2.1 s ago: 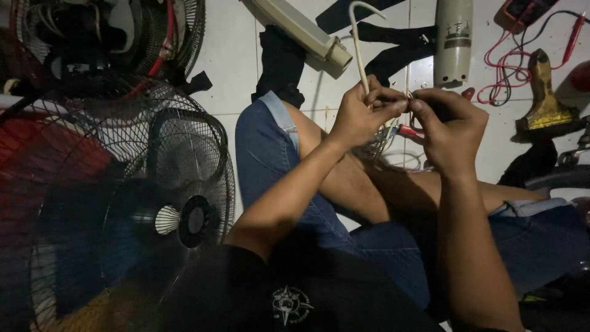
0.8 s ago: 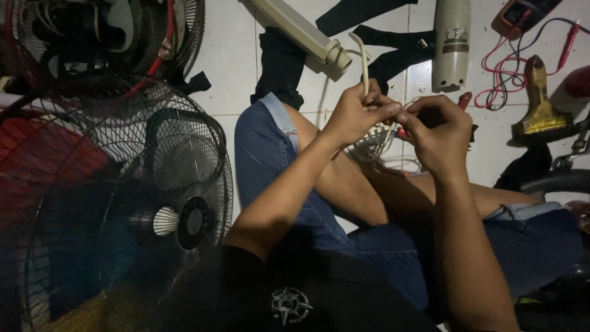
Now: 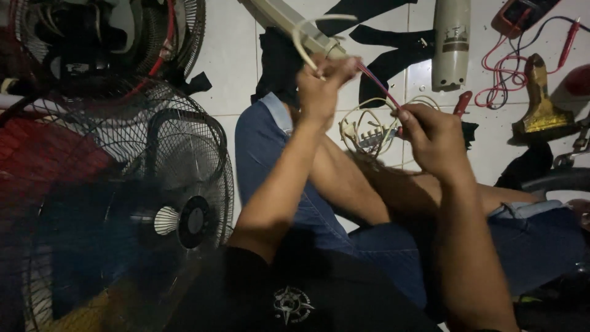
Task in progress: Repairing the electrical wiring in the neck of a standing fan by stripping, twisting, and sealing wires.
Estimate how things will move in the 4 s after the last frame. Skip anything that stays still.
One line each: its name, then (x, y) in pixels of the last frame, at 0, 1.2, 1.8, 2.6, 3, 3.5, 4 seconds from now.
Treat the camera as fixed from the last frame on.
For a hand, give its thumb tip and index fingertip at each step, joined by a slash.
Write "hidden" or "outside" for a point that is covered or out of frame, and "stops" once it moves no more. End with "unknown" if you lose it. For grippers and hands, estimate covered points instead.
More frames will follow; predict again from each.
cream cable sleeve: (302, 48) (312, 29) (361, 63) (363, 38) (362, 40) (372, 39) (370, 37)
thin red and blue wires: (380, 86) (391, 88) (387, 89) (381, 91) (379, 98) stops
left hand: (350, 64)/(340, 62) (367, 53)/(334, 24) (397, 100)/(376, 99) (387, 78)/(385, 88) (389, 80)/(383, 88) (396, 81)/(380, 88) (395, 80)/(377, 88)
right hand: (403, 115)/(397, 114) (398, 108)/(390, 124) (394, 104)/(380, 117) (376, 119)/(371, 132) (374, 127)/(372, 133) (371, 132)/(376, 134) (371, 134)/(378, 133)

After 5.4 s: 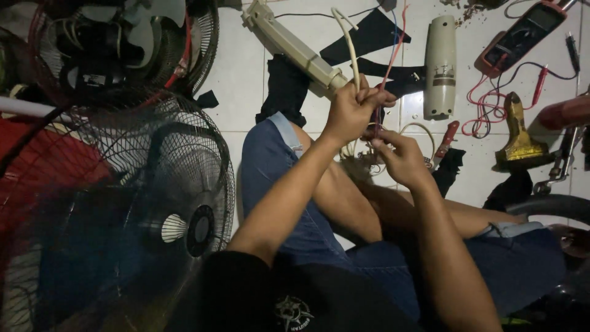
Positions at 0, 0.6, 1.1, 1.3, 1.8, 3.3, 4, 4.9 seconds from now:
cream cable sleeve: (353, 57) (346, 57) (351, 55) (349, 56) (360, 104) (389, 110) (392, 112) (398, 115)
thin red and blue wires: (380, 103) (377, 105) (380, 103) (378, 104) (392, 122) (411, 130) (433, 120) (463, 123)
left hand: (389, 94)/(366, 103) (388, 88)/(364, 100) (391, 90)/(367, 104) (391, 84)/(363, 102) (372, 154)/(361, 140) (382, 157)/(379, 157) (380, 160)/(381, 156) (373, 170)/(384, 164)
right hand: (371, 144)/(370, 135) (372, 144)/(370, 152) (371, 142)/(368, 147) (370, 157)/(370, 153) (376, 141)/(374, 150) (426, 112)/(411, 111) (477, 79)/(458, 77) outside/(589, 35)

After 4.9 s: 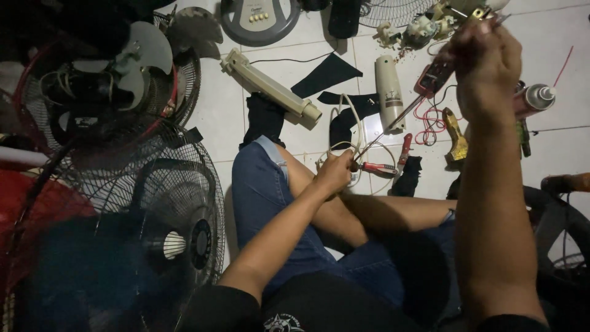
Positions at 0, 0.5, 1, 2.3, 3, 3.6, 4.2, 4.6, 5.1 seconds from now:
cream cable sleeve: (357, 118) (338, 90) (345, 32) (341, 40) (343, 45) stops
thin red and blue wires: (406, 113) (420, 125) (395, 110) (397, 73) (396, 72) (396, 70) (396, 74) stops
left hand: (343, 169)/(352, 163) (353, 121)/(350, 115) (378, 63)/(364, 41) (381, 70)/(370, 50) (384, 70)/(371, 54) (381, 71)/(371, 53) (385, 75)/(371, 54) (385, 76)/(375, 55) (379, 70)/(382, 64)
right hand: (486, 25)/(470, 31) (474, 70)/(462, 92) (402, 81)/(388, 76) (408, 74)/(410, 72) (403, 77)/(406, 71) (402, 80)/(403, 68) (402, 81)/(403, 71) (400, 83)/(411, 65) (401, 90)/(409, 72)

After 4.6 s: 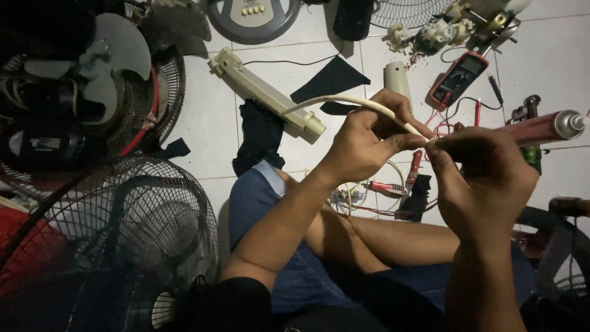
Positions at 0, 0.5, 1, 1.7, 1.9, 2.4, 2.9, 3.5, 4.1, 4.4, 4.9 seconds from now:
cream cable sleeve: (361, 102) (362, 97) (370, 93) (346, 89) (346, 84) (332, 80) (332, 79) (321, 94) stops
thin red and blue wires: (431, 141) (429, 143) (392, 238) (382, 227) (381, 227) (386, 227) (375, 231) (367, 245) (368, 244) stops
left hand: (420, 146)/(409, 118) (411, 136)/(415, 126) (399, 114)/(400, 111) (349, 91)/(360, 104) (352, 91)/(363, 105) (352, 92)/(367, 87) (363, 112)/(380, 120) (346, 138)/(358, 144) (350, 133)/(355, 141) (357, 131)/(360, 142) (356, 132)/(359, 142)
right hand: (436, 152)/(455, 136) (435, 159)/(449, 141) (399, 147)/(417, 155) (373, 153)/(369, 159) (376, 154)/(374, 157) (377, 159)/(368, 164) (361, 168)/(356, 177) (356, 180)/(353, 183) (363, 186)/(361, 185) (362, 183)/(358, 187) (361, 184)/(356, 190)

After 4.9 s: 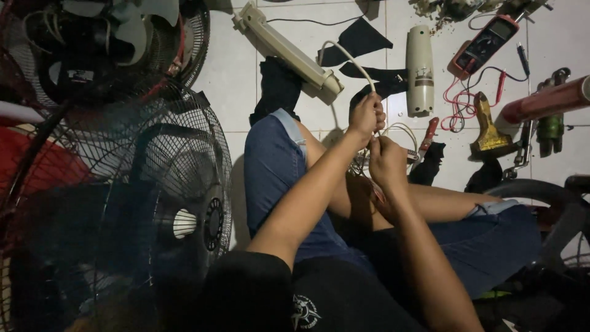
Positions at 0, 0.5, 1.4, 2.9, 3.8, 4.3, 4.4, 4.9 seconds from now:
cream cable sleeve: (343, 52) (342, 51) (350, 48) (370, 69) (335, 82) (334, 84) (333, 85) (332, 89)
thin red and blue wires: (377, 196) (376, 192) (374, 186) (384, 195) (370, 184) stops
left hand: (374, 91)/(377, 100) (371, 89)/(375, 98) (366, 99)/(372, 106) (355, 47)/(361, 42) outside/(311, 0) (299, 4)/outside (301, 8)/outside (313, 10)/outside
right hand: (375, 140)/(369, 148) (376, 146)/(370, 155) (375, 142)/(370, 152) (418, 157)/(419, 166) (405, 165)/(402, 170) (399, 165)/(400, 172) (399, 166)/(399, 171) (400, 165)/(397, 167)

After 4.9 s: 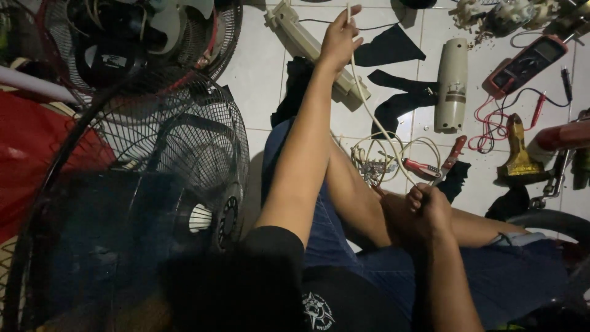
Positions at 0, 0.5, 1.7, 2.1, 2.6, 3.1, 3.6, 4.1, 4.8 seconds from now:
cream cable sleeve: (363, 101) (362, 122) (379, 147) (380, 146) (381, 146) (406, 164) (392, 143) (384, 134) (382, 140)
thin red and blue wires: (391, 198) (390, 202) (391, 201) (392, 204) (392, 206) (390, 207) (405, 211) (402, 211) (408, 209)
left hand: (353, 22)/(361, 9) (333, 67)/(341, 61) (324, 85)/(325, 90) (328, 91)/(327, 92) (335, 94)/(332, 86) (390, 156)/(381, 166) (404, 145)/(423, 156) (404, 141)/(412, 154) (406, 151)/(418, 159)
right hand: (425, 187)/(422, 188) (441, 188)/(437, 190) (438, 185)/(431, 188) (436, 188)/(428, 188) (438, 191)/(430, 191) (438, 194)/(431, 196) (425, 198)/(412, 204) (418, 192)/(409, 202) (427, 189)/(425, 197)

